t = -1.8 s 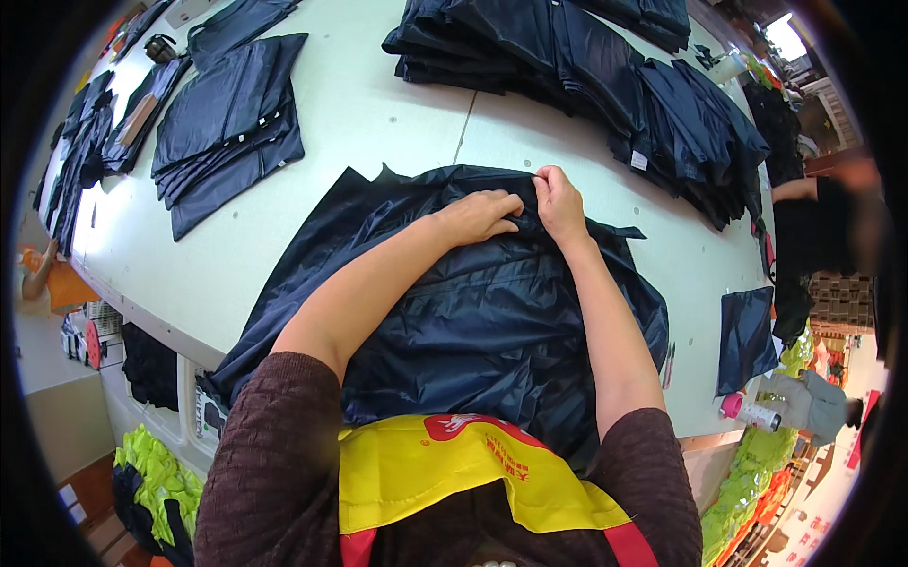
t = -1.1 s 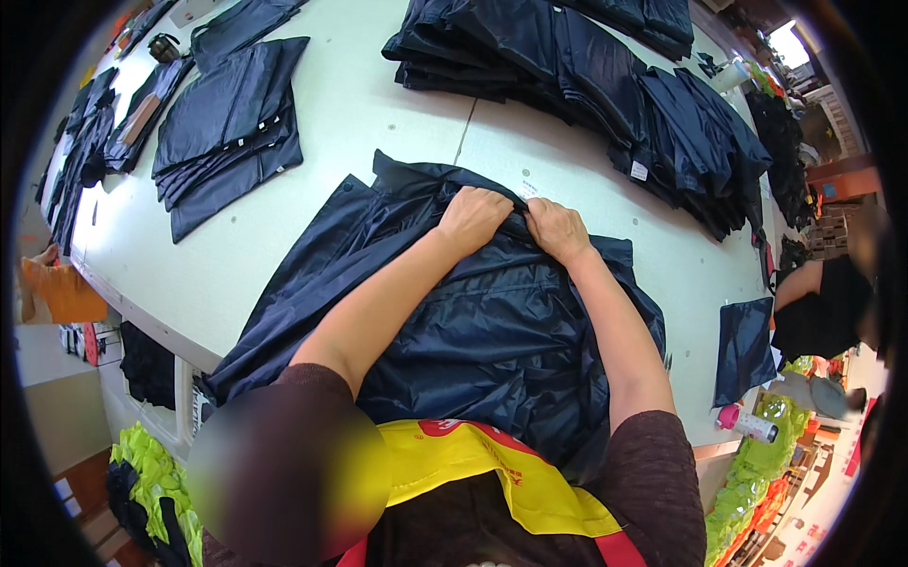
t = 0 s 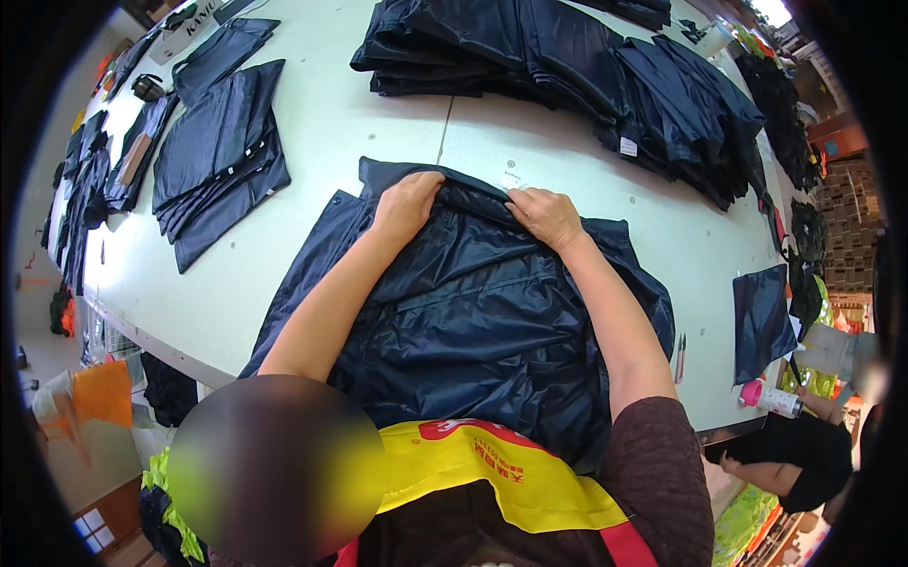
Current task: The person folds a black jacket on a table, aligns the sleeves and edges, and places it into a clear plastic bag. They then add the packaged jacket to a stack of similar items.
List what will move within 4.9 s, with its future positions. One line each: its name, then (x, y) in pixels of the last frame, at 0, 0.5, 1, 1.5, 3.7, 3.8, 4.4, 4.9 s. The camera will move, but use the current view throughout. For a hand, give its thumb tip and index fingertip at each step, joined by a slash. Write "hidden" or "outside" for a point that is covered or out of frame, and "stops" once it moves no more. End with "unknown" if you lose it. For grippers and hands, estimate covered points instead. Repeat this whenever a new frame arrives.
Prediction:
dark navy jacket: (471, 312) (467, 309) (480, 307) (490, 314) (483, 324) (483, 325) (468, 325) (466, 332)
pink thread snips: (681, 357) (681, 357) (681, 357) (681, 357) (681, 357) (681, 357) (679, 371) (687, 395)
left hand: (439, 186)/(438, 175) (446, 168)/(446, 165) (508, 217)/(520, 204) (551, 221)/(542, 220) (323, 235)/(312, 228) (321, 238)/(310, 232) (312, 274)/(302, 270) (318, 293)/(300, 278)
right hand: (509, 204)/(519, 200) (515, 207)/(521, 201) (568, 212)/(571, 208) (562, 211)/(564, 211) (705, 337)/(702, 341) (704, 350)/(701, 355) (683, 355)/(698, 354) (693, 367)/(690, 375)

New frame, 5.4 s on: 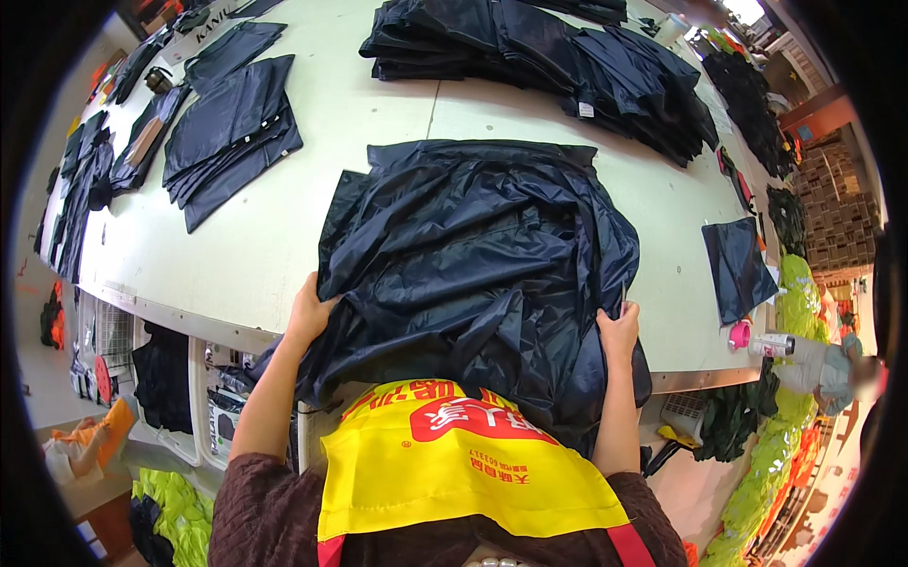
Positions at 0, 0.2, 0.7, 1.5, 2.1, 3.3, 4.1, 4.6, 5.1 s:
dark navy jacket: (475, 276) (482, 293) (468, 224) (459, 193) (469, 223) (475, 243) (460, 221) (422, 250) (451, 221)
pink thread snips: (623, 302) (669, 331) (626, 320) (537, 299) (467, 288) (504, 281) (483, 317) (470, 340) (454, 345)
left hand: (335, 297)/(324, 277) (316, 335)/(313, 307) (152, 112)/(149, 88) (272, 277)/(275, 282) (355, 322)/(349, 304) (407, 335)/(420, 340) (466, 369)/(451, 356) (203, 286)/(195, 276) (333, 359)/(331, 366)
right hand: (601, 310)/(623, 305) (635, 335)/(653, 323) (842, 176)/(844, 168) (516, 310)/(509, 316) (428, 314)/(421, 313) (470, 299)/(464, 298) (496, 292)/(499, 287) (419, 370)/(414, 351) (446, 356)/(440, 336)

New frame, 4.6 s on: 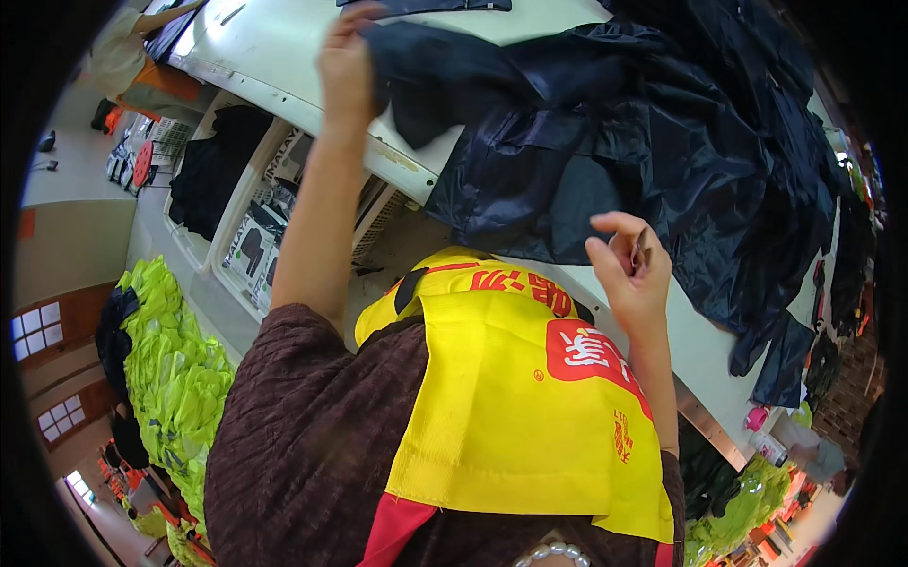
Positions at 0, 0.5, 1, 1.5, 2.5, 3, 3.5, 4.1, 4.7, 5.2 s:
dark navy jacket: (645, 149) (637, 151) (647, 165) (614, 174) (667, 196) (632, 177) (637, 181) (639, 177) (630, 177) (629, 177)
pink thread snips: (640, 252) (567, 260) hidden hidden (739, 350) (720, 347) (718, 352) (715, 337) (702, 334) (698, 331)
left hand: (385, 43)/(381, 31) (444, 207)/(430, 216) (432, 210)/(422, 226) (299, 66)/(283, 65) (695, 292)/(682, 296) (629, 297)/(635, 291) (638, 293)/(645, 294) (651, 290)/(645, 299) (658, 280)/(645, 298) (662, 283)/(648, 301)
right hand: (587, 250)/(593, 229) (559, 265)/(564, 244) (527, 257)/(527, 248) (709, 328)/(705, 323) (683, 329)/(683, 309) (666, 327)/(663, 325) (667, 327)/(686, 310) (648, 321)/(654, 315) (667, 337)/(682, 329) (659, 332)/(668, 327)

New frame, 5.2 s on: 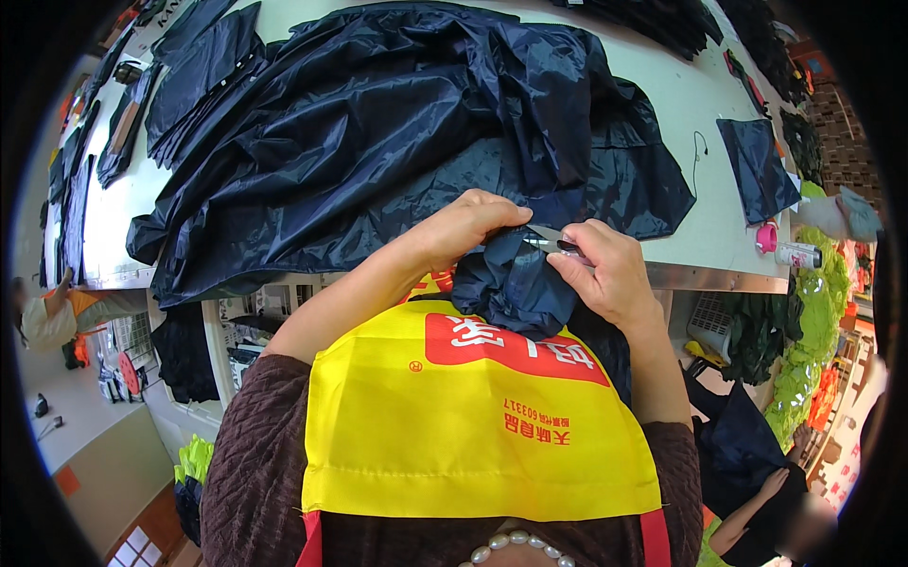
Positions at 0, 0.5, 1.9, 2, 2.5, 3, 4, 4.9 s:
dark navy jacket: (418, 145) (423, 141) (510, 140) (517, 140) (538, 131) (468, 123) (498, 115) (268, 212)
pink thread snips: (558, 245) (557, 240) (715, 233) (718, 222) stops
left hand: (526, 208)/(529, 233) (527, 211)/(523, 236) (501, 264)/(507, 240) (494, 274)/(502, 242) (498, 218)/(504, 205) (585, 246)/(587, 238) (424, 118)/(416, 97) (353, 286)/(348, 273)
right hand: (553, 258)/(567, 243) (553, 255)/(568, 244) (707, 235)/(714, 239) (706, 223)/(716, 224) (554, 279)/(533, 225) (575, 148)/(563, 119) (585, 308)/(579, 256) (379, 343)/(387, 330)

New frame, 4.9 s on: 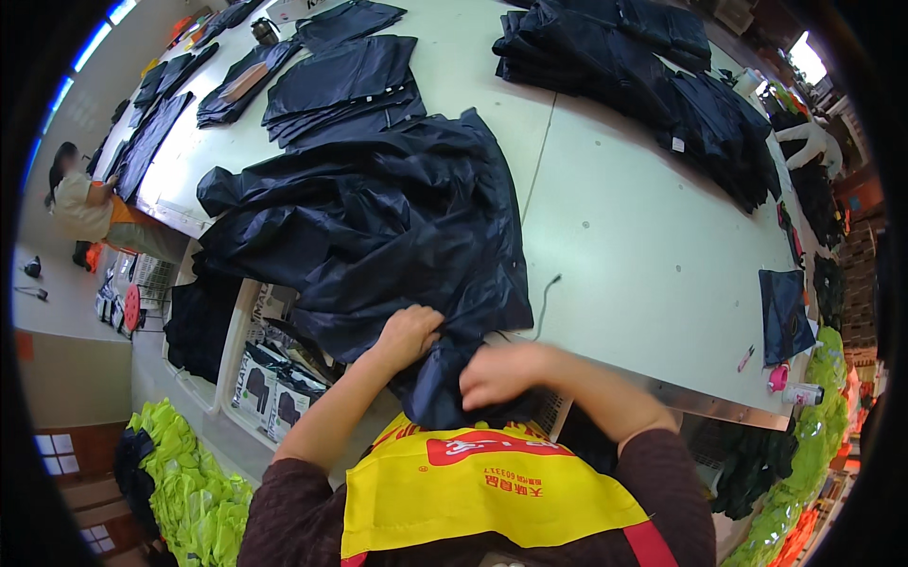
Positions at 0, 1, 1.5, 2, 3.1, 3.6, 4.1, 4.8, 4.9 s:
dark navy jacket: (390, 241) (370, 462) (617, 251) (600, 249) (557, 229) (555, 243) stops
left hand: (437, 339)/(436, 327) (82, 349)/(70, 344) (450, 12)/outside (511, 267)/(473, 227) (460, 214)/(464, 198) (492, 254)/(494, 236) (620, 336)/(608, 338) (617, 349)/(599, 358) (618, 348)/(601, 359)
right hand: (459, 397)/(464, 388) (606, 514)/(590, 486) (827, 162)/(827, 160) (674, 328)/(701, 323) (616, 307)/(629, 311) (630, 312)/(622, 309) (639, 296)/(631, 294) (616, 359)/(625, 342) (614, 363)/(622, 346)

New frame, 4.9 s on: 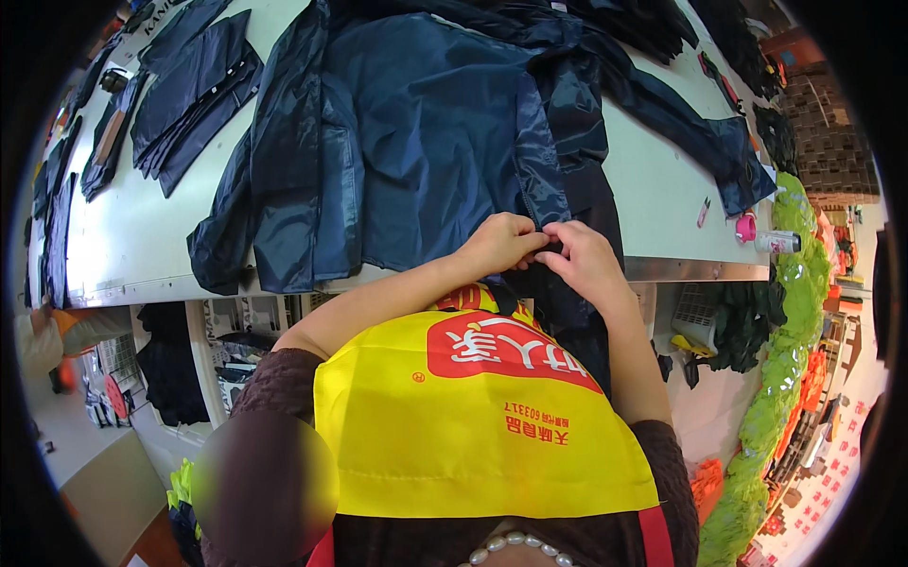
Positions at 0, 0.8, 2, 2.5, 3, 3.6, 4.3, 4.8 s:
dark navy jacket: (433, 149) (429, 145) (426, 144) (430, 144) (440, 138) (458, 129) (436, 141) (436, 140)
pink thread snips: (704, 213) (704, 213) (704, 213) (704, 213) (704, 213) (702, 209) (561, 208) (540, 218)
left hand: (546, 236)/(531, 253) (534, 231)/(519, 237) (514, 173)/(515, 179) (512, 176)/(514, 183) (525, 183)/(524, 189) (509, 185)/(513, 190) stops
right hand: (545, 254)/(549, 233) (545, 249)/(555, 248) (525, 193)/(525, 188) (531, 176)/(526, 184) (538, 175)/(530, 179) (691, 212)/(702, 219) (570, 215)/(549, 236) (551, 221)/(535, 247)

